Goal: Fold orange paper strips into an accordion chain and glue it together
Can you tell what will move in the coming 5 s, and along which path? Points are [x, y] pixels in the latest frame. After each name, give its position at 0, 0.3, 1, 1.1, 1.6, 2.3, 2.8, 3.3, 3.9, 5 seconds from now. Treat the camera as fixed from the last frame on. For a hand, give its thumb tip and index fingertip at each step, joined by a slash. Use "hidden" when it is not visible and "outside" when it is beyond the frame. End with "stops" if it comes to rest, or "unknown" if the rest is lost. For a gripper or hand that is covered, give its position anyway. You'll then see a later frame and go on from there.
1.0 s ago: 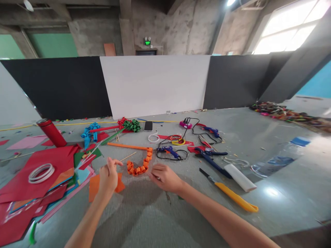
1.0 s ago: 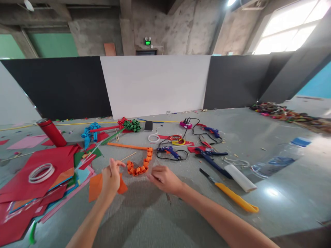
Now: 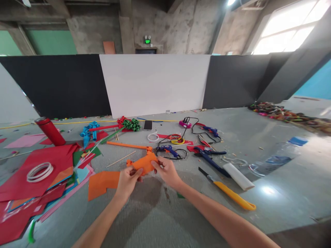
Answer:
blue hot glue gun: [169, 149] [169, 149] [168, 144] [170, 141] [165, 144] [154, 154] [154, 154] [154, 154] [156, 153] [161, 147]
left hand: [143, 168]/[143, 172] [140, 167]/[139, 171] [135, 164]/[136, 173] [135, 165]/[135, 173] [138, 166]/[138, 174] [140, 168]/[141, 177] [141, 168]/[141, 178] [140, 169]/[141, 178] [139, 167]/[140, 176] [134, 162]/[135, 172]
right hand: [153, 161]/[155, 168] [163, 152]/[165, 150] [168, 148]/[172, 146] [169, 147]/[173, 144] [162, 151]/[168, 148] [157, 160]/[159, 155] [158, 160]/[158, 154] [159, 161]/[157, 155] [160, 158]/[159, 152] [165, 153]/[164, 146]

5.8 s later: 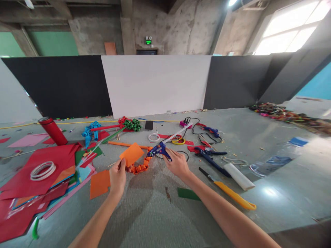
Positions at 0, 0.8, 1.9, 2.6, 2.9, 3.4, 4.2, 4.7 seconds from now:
small orange paper sheet: [131, 154] [142, 164] [142, 166] [132, 155] [135, 157] [143, 164] [140, 160] [139, 160]
blue hot glue gun: [160, 150] [157, 152] [154, 155] [157, 153] [156, 153] [152, 157] [160, 148] [160, 147]
left hand: [125, 159]/[128, 167] [137, 166]/[138, 168] [134, 164]/[138, 168] [125, 160]/[128, 164] [129, 163]/[133, 163] [136, 168]/[140, 166] [133, 166]/[136, 165] [131, 165]/[134, 164]
right hand: [164, 154]/[163, 149] [160, 158]/[161, 152] [159, 159]/[157, 154] [162, 157]/[160, 151] [161, 158]/[159, 152] [157, 161]/[154, 156] [160, 154]/[163, 148] [165, 153]/[164, 147]

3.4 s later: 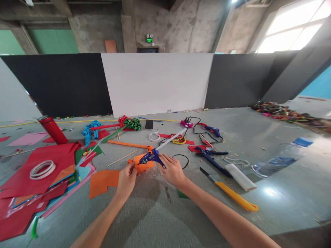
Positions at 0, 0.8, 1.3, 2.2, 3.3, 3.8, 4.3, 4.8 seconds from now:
small orange paper sheet: [143, 164] [140, 160] [139, 159] hidden [150, 161] [146, 160] stops
blue hot glue gun: [152, 157] [160, 147] [161, 147] [161, 147] [169, 151] stops
right hand: [157, 161]/[155, 155] [160, 154]/[164, 147] [165, 153]/[164, 147] [164, 153]/[164, 147] [149, 173]/[148, 163] [149, 168]/[146, 161] [150, 165]/[149, 165] [149, 166]/[150, 167]

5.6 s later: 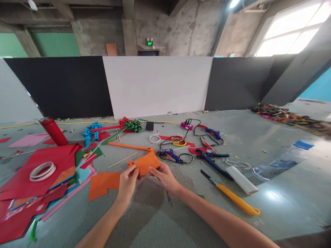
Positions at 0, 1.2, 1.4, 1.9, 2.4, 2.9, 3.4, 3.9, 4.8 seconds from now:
small orange paper sheet: [147, 163] [148, 164] [149, 164] [152, 166] [153, 166] [153, 167] stops
left hand: [140, 168]/[140, 175] [141, 168]/[142, 173] [142, 168]/[143, 174] [146, 170]/[147, 178] [147, 173]/[151, 171] [153, 178]/[150, 172] [152, 177]/[151, 176] [155, 180]/[152, 176] [151, 175]/[151, 181]
right hand: [149, 168]/[148, 168] [149, 169]/[149, 165] [150, 173]/[149, 160] [151, 170]/[150, 166] [152, 165]/[153, 167] [150, 167]/[149, 168] [149, 167]/[149, 169] [149, 167]/[149, 168] [153, 164]/[151, 167]

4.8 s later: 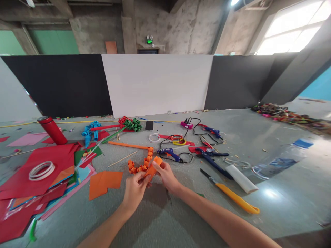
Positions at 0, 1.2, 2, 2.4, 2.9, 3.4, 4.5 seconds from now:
small orange paper sheet: [153, 169] [151, 173] [148, 176] [147, 175] [148, 170] [148, 167] [151, 170]
left hand: [150, 175]/[151, 180] [149, 173]/[149, 178] [146, 172]/[147, 175] [145, 172]/[146, 174] [147, 172]/[146, 178] [150, 174]/[148, 181] [153, 176]/[151, 184]
right hand: [153, 163]/[151, 166] [153, 164]/[153, 166] [150, 166]/[153, 173] [149, 168]/[152, 174] [149, 168]/[154, 175] [147, 170]/[149, 175] [153, 163]/[154, 168]

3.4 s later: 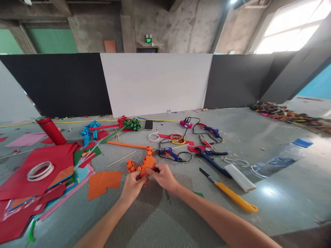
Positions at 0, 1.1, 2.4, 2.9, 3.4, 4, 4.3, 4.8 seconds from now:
small orange paper sheet: [147, 167] [150, 169] [149, 174] [150, 175] [149, 175] [149, 175] [148, 175] [146, 179]
right hand: [146, 170]/[148, 175] [152, 163]/[153, 168] [149, 168]/[150, 174] [149, 168]/[151, 174] [149, 168]/[151, 174] [150, 165]/[152, 171] [152, 163]/[157, 173] [149, 168]/[152, 175]

